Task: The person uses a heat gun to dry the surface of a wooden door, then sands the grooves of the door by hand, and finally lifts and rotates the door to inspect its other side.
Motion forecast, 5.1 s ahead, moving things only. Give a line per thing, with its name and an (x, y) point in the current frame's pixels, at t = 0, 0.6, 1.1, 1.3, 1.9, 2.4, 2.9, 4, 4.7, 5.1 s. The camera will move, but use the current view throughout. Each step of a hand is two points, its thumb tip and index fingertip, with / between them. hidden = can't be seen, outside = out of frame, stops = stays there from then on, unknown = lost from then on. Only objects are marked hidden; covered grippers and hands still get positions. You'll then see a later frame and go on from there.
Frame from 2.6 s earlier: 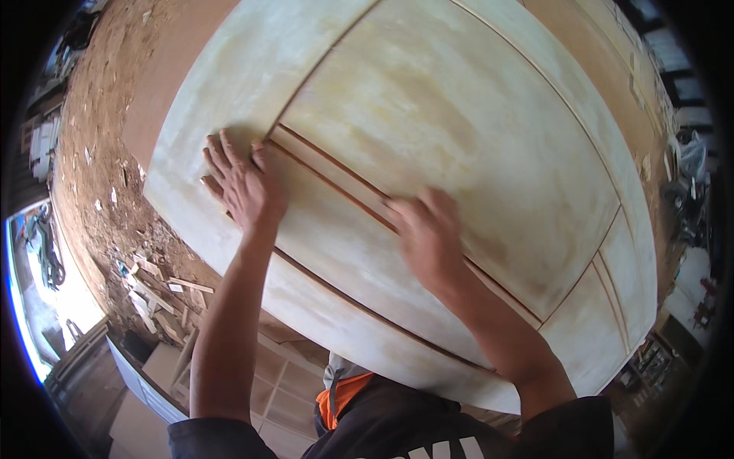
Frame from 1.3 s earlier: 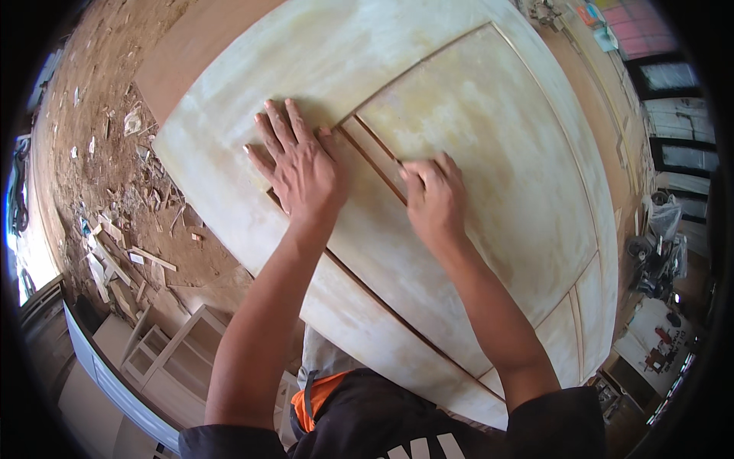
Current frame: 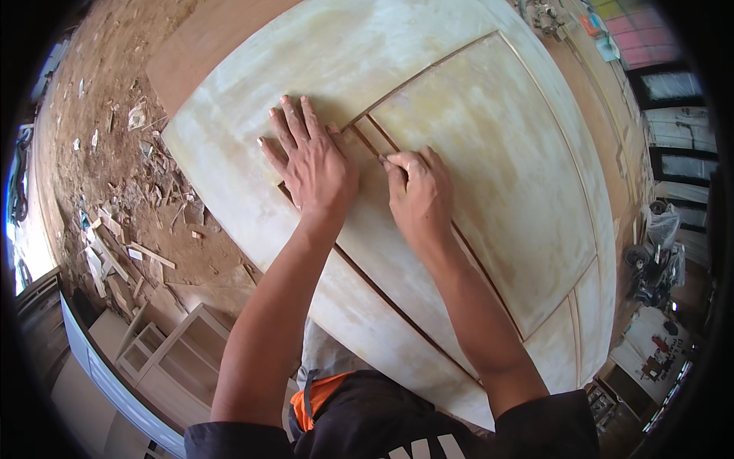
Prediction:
small folded piece of sandpaper: (383, 158) (365, 131) (362, 129) (366, 123) (361, 133) (362, 148) (362, 125) (351, 131) (399, 189) (377, 173)
right hand: (389, 168)/(392, 164) (374, 134)/(377, 134) (371, 133)/(373, 130) (375, 126)/(378, 124) (368, 135)/(374, 130) (374, 151)/(378, 148) (369, 143)/(370, 137) (362, 141)/(361, 136) (403, 195)/(403, 190) (394, 201)/(394, 191)

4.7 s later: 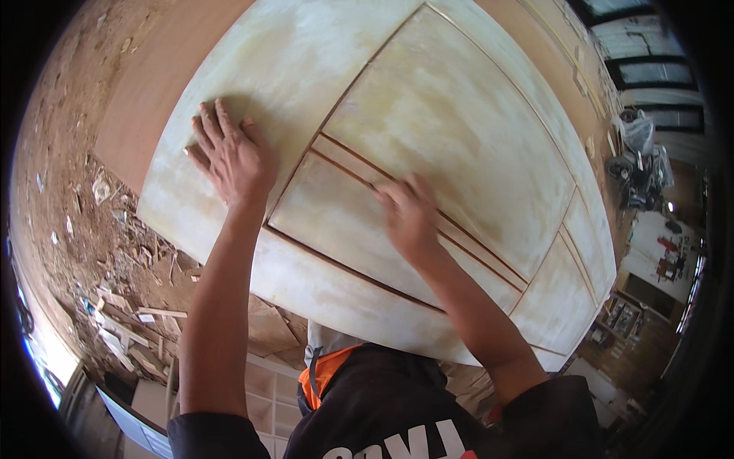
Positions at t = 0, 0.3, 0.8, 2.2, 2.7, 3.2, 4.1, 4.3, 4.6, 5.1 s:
small folded piece of sandpaper: (374, 188) (349, 180) (432, 238) (489, 275) (455, 247) (400, 202) (483, 268) (492, 274) (486, 267) (517, 288)
left hand: (244, 120)/(214, 100) (238, 118)/(209, 99) (222, 117)/(198, 98) (219, 111)/(195, 93) (230, 106)/(203, 87) (234, 107)/(204, 87) (348, 188)/(338, 156) (429, 253)/(426, 222) (432, 251)/(431, 220) unknown
right hand: (378, 192)/(378, 189) (372, 200)/(370, 191) (448, 250)/(447, 246) (484, 280)/(487, 271) (458, 254)/(455, 247) (426, 219)/(424, 216) (487, 273)/(487, 270) (496, 281)/(497, 277) (492, 277)/(493, 273) (516, 290)/(515, 287)

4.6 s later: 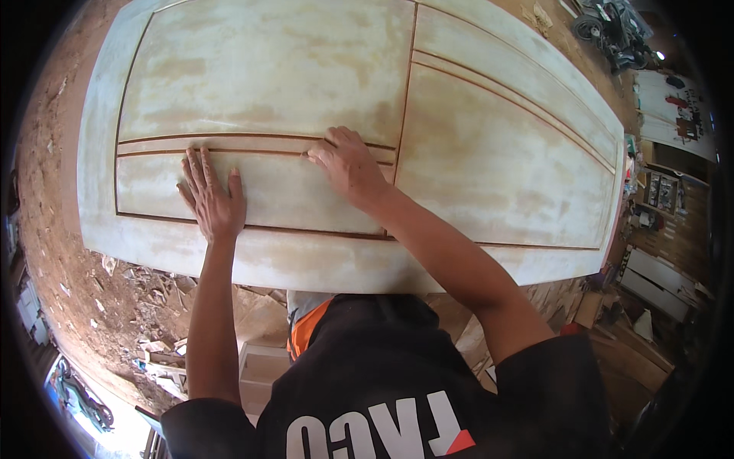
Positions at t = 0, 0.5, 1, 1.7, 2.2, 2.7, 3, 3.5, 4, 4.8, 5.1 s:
small folded piece of sandpaper: (306, 155) (398, 164) (392, 213) (403, 181) (399, 189) (403, 177) (404, 159) (409, 142) (422, 96) (414, 133) (411, 111)
right hand: (328, 163)/(327, 157) (395, 167)/(395, 163) (394, 213)/(400, 217) (397, 194)/(404, 196) (399, 190)/(404, 194) (404, 171)/(409, 177) (404, 159)/(409, 160) (408, 133)/(414, 139) (420, 94)/(426, 98) (414, 126)/(419, 128) (413, 109)/(418, 115)

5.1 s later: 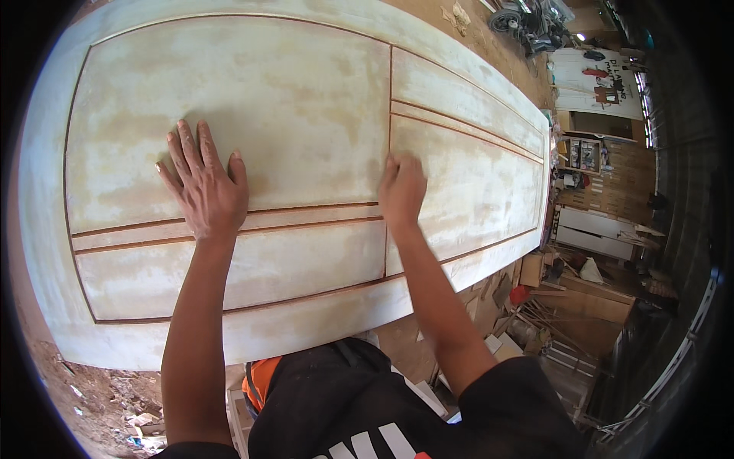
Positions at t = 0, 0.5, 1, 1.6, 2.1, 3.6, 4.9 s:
small folded piece of sandpaper: (390, 157) (391, 117) (394, 84) (392, 68) (398, 49) hidden (390, 213)
right hand: (393, 156)/(396, 161) (390, 113)/(394, 111) (396, 77)/(401, 80) (394, 70)/(395, 70) (396, 58)/(402, 56) (394, 176)/(396, 177) (398, 239)/(389, 244)

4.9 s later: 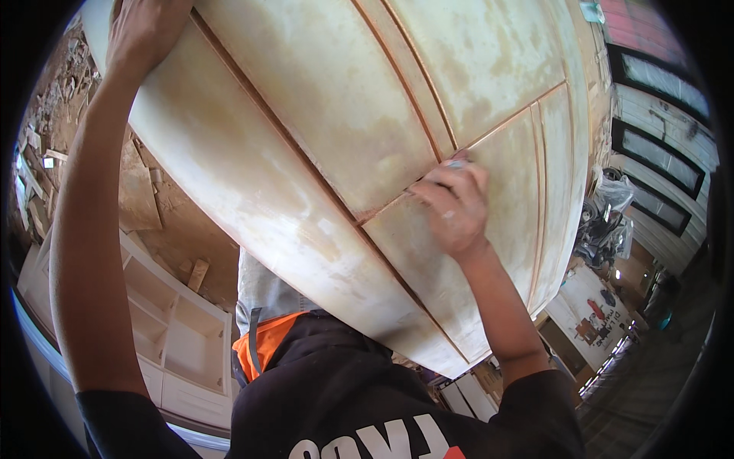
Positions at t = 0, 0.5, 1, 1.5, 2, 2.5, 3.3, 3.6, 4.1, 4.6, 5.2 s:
small folded piece of sandpaper: (442, 170) (402, 191) (459, 159) (411, 186) (448, 168) (415, 184) (463, 151) (420, 177) (470, 153) (414, 182) (394, 207)
right hand: (413, 209)/(403, 200) (387, 224)/(379, 218) (418, 203)/(410, 194) (407, 217)/(395, 208) (418, 206)/(409, 198) (411, 215)/(397, 205) (435, 193)/(425, 183) (410, 208)/(399, 204) (429, 188)/(426, 181) (398, 207)/(396, 206) (387, 225)/(389, 223)

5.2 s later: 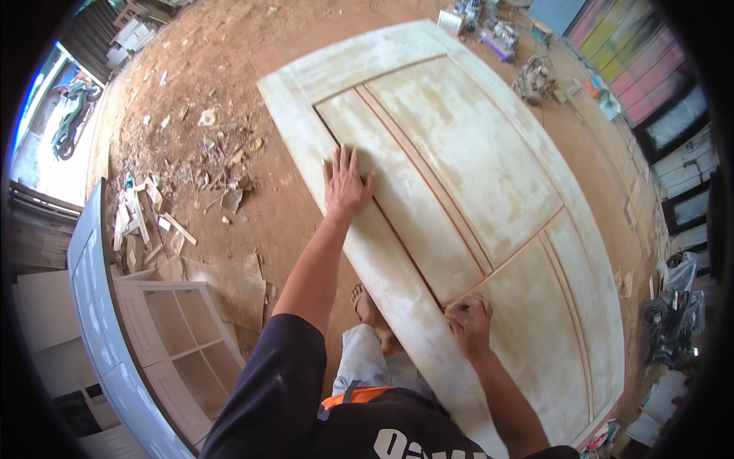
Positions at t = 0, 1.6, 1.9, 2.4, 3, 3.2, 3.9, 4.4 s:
small folded piece of sandpaper: (461, 304) (258, 267) (222, 214) (220, 188) (129, 236) (84, 290) hidden hidden
left hand: (372, 174)/(352, 149) (264, 360)/(276, 363) (243, 328)/(257, 334) (221, 301)/(237, 306) (188, 261)/(201, 271) (201, 262)/(213, 271) (179, 270)/(185, 270) (193, 259)/(197, 260)
right hand: (457, 316)/(458, 313) (255, 272)/(255, 264) (218, 219)/(221, 216) (217, 191)/(218, 190) (127, 227)/(133, 229) (143, 215)/(147, 219) (253, 293)/(259, 295) (208, 363)/(209, 368)

